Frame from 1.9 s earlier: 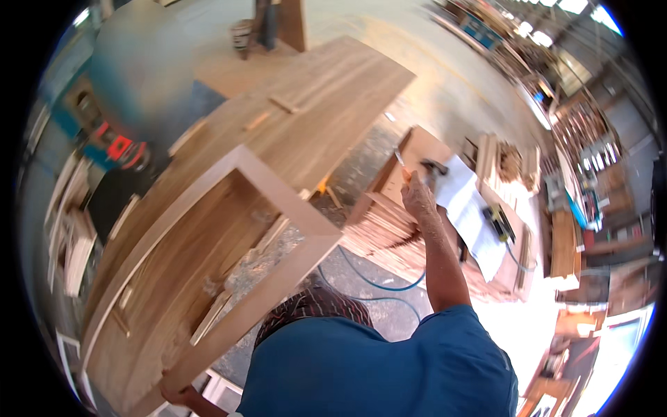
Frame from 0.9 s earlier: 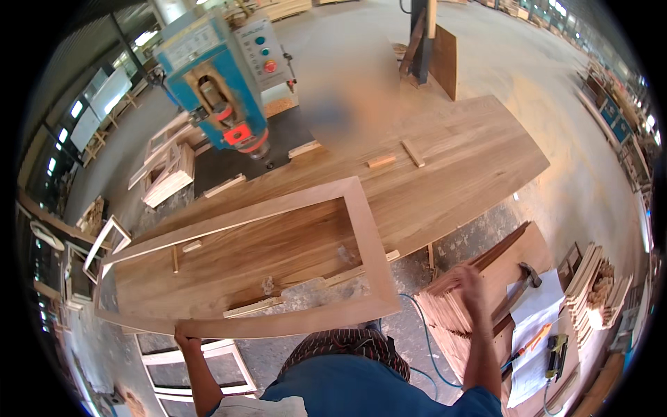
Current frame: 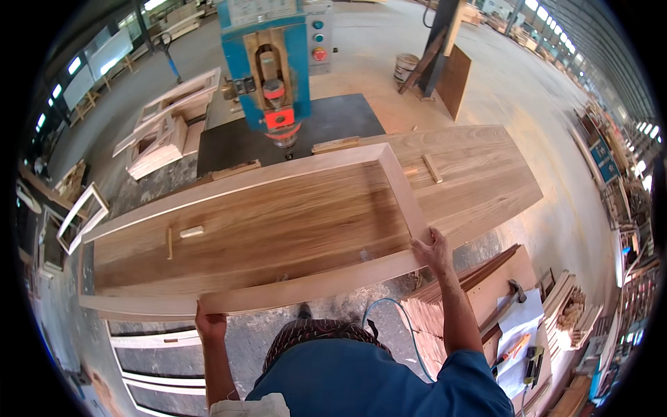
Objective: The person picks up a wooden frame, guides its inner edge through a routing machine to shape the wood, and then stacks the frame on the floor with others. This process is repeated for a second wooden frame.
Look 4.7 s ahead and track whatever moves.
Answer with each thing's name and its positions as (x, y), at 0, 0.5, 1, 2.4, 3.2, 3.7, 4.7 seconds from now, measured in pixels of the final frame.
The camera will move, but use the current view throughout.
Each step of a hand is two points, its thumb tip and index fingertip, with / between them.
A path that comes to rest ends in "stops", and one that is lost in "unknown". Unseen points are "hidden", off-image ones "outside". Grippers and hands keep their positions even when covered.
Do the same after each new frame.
long pale wooden frame: (255, 231) (280, 223) (285, 223) (299, 226) (305, 224) (306, 222) (272, 234)
large wood-grain jig board with stop blocks: (313, 216) (313, 216) (313, 216) (313, 216) (313, 216) (313, 216) (324, 252)
left hand: (197, 300)/(204, 294) (232, 287)/(239, 283) (246, 281)/(256, 289) (242, 196)/(230, 169) (245, 198)/(235, 174) (245, 199)/(235, 175) (252, 197)/(239, 177)
right hand: (415, 241)/(425, 233) (440, 221)/(445, 215) (442, 216)/(453, 207) (440, 219)/(450, 207) (445, 220)/(456, 207) (428, 168)/(439, 161) (345, 142)/(351, 143)

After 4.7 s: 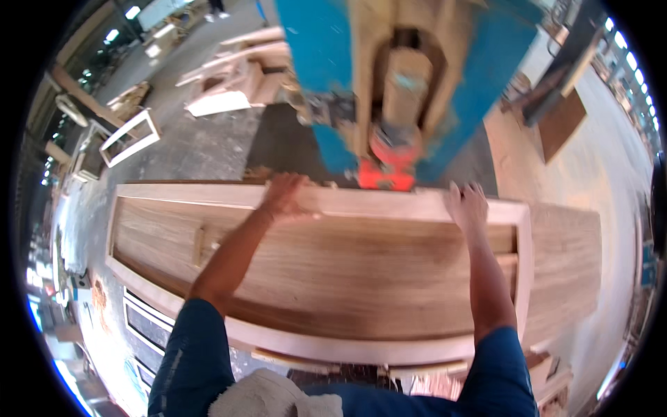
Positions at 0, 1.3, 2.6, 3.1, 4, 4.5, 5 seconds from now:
long pale wooden frame: (323, 273) (332, 263) (330, 275) (335, 275) (374, 286) (365, 289) (374, 285)
large wood-grain jig board with stop blocks: (370, 276) (388, 265) (376, 276) (380, 276) (419, 283) (412, 285) (418, 283)
left hand: (312, 214)/(302, 181) (313, 187)/(304, 184) (308, 188)/(302, 184) (300, 198)/(298, 188) (276, 214)/(273, 207) (277, 211)/(274, 204) (287, 224)/(285, 215)

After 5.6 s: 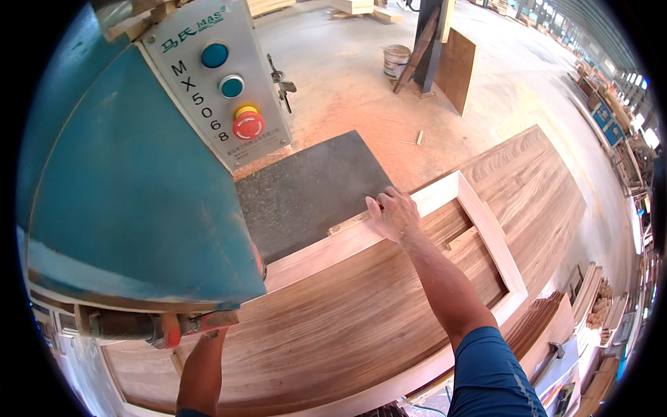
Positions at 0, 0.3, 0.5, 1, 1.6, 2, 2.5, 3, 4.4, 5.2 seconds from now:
long pale wooden frame: (321, 332) (292, 312) (261, 290) (235, 234) (240, 219) (245, 218) (248, 222) (246, 241) (303, 315) (337, 320)
large wood-grain jig board with stop blocks: (367, 313) (347, 301) (315, 286) (279, 243) (279, 227) (286, 227) (289, 230) (293, 245) (354, 303) (387, 301)
left hand: (243, 300)/(240, 290) (239, 268)/(238, 258) (235, 230)/(236, 220) (236, 156)/(236, 151) (240, 138)/(239, 134) (240, 144)/(238, 140) (243, 146)/(241, 142) (224, 157)/(223, 153) (204, 246)/(203, 252) (199, 269)/(195, 257)
right hand: (372, 201)/(380, 208) (376, 183)/(384, 192) (379, 172)/(386, 182) (384, 140)/(391, 156) (385, 137)/(392, 152) (386, 141)/(392, 155) (386, 142)/(392, 157) (378, 144)/(385, 158) (366, 180)/(373, 189) (364, 187)/(368, 195)

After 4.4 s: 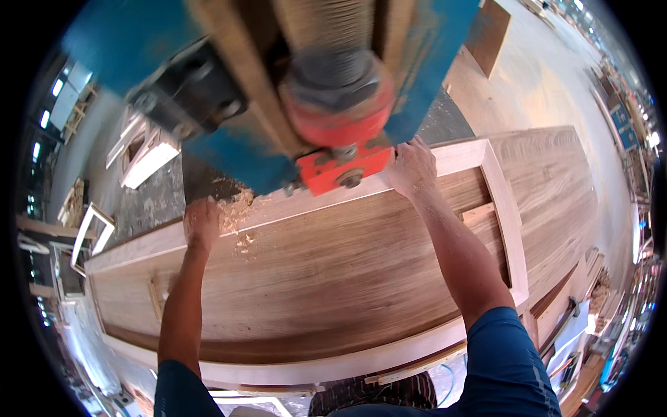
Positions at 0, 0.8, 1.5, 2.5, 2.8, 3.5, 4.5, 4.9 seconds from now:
long pale wooden frame: (313, 276) (344, 281) (369, 291) (354, 316) stops
large wood-grain jig board with stop blocks: (365, 266) (395, 266) (407, 270) (392, 296) stops
left hand: (211, 202)/(209, 208) (204, 225)/(201, 213) (213, 257)/(213, 264) (252, 310)/(219, 287) (251, 310)/(218, 287) (253, 312)/(220, 289) (255, 316)/(221, 293) (252, 314)/(220, 295)
right hand: (389, 142)/(394, 151) (386, 148)/(388, 157) (378, 168)/(384, 173) (385, 177)/(390, 178) (384, 174)/(390, 175) (385, 176)/(393, 177) (385, 173)/(391, 170) (384, 171)/(393, 171)

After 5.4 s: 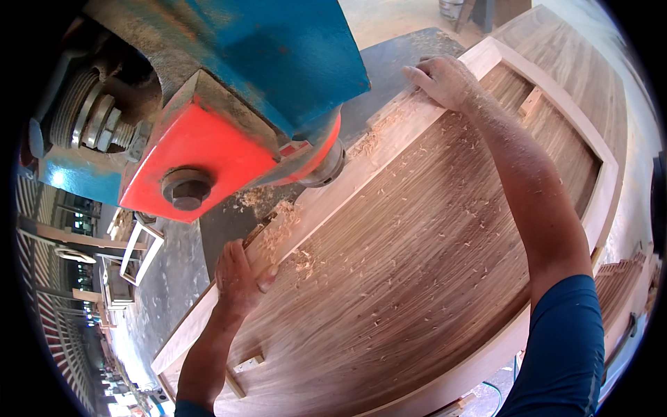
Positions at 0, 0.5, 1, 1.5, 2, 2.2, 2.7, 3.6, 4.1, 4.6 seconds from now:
long pale wooden frame: (406, 261) (395, 265) (396, 264) (396, 264) (393, 263) (390, 262) (389, 258) (379, 260) (377, 260) (381, 255)
large wood-grain jig board with stop blocks: (451, 224) (440, 228) (439, 226) (439, 227) (437, 226) (436, 225) (435, 225) (427, 229) (429, 232) (435, 231)
left hand: (275, 271)/(242, 243) (280, 271)/(243, 245) (281, 273)/(243, 247) (281, 273)/(244, 247) (279, 270)/(244, 244) (276, 267)/(243, 241) (275, 261)/(243, 233) (273, 249)/(243, 220) (271, 237)/(242, 206) (266, 225)/(241, 194)
right hand: (408, 68)/(422, 79) (409, 69)/(423, 78) (409, 69)/(423, 78) (409, 69)/(424, 79) (411, 67)/(426, 78) (413, 67)/(427, 77) (416, 66)/(429, 75) (422, 64)/(433, 69) (430, 66)/(439, 69) (438, 68)/(446, 77)

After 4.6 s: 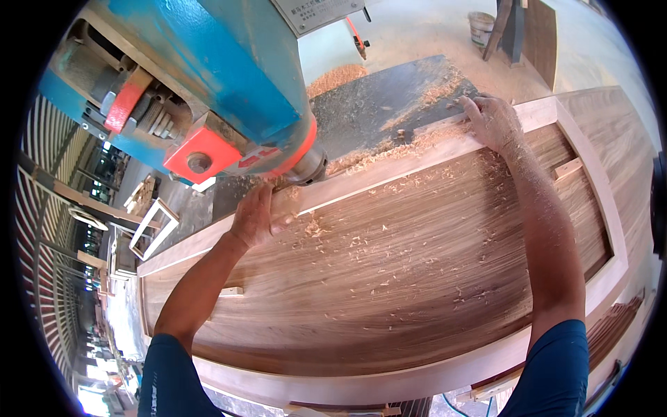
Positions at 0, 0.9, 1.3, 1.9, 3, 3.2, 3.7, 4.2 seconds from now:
long pale wooden frame: (391, 263) (384, 260) (378, 262) (362, 255) (353, 247) (353, 247) (350, 251) (344, 264)
large wood-grain jig board with stop blocks: (443, 248) (436, 248) (430, 250) (417, 243) (410, 244) (409, 243) (406, 244) (404, 256)
left hand: (290, 220)/(271, 187) (293, 216)/(273, 191) (291, 219)/(274, 189) (291, 225)/(284, 191) (299, 207)/(293, 172) (297, 209)/(288, 175) (294, 220)/(281, 187) (292, 230)/(279, 196)
right hand: (465, 98)/(473, 107) (468, 103)/(476, 113) (468, 106)/(476, 117) (459, 104)/(470, 116) (468, 120)/(475, 127) (466, 126)/(471, 122) (461, 121)/(465, 117) (458, 127)/(462, 122)

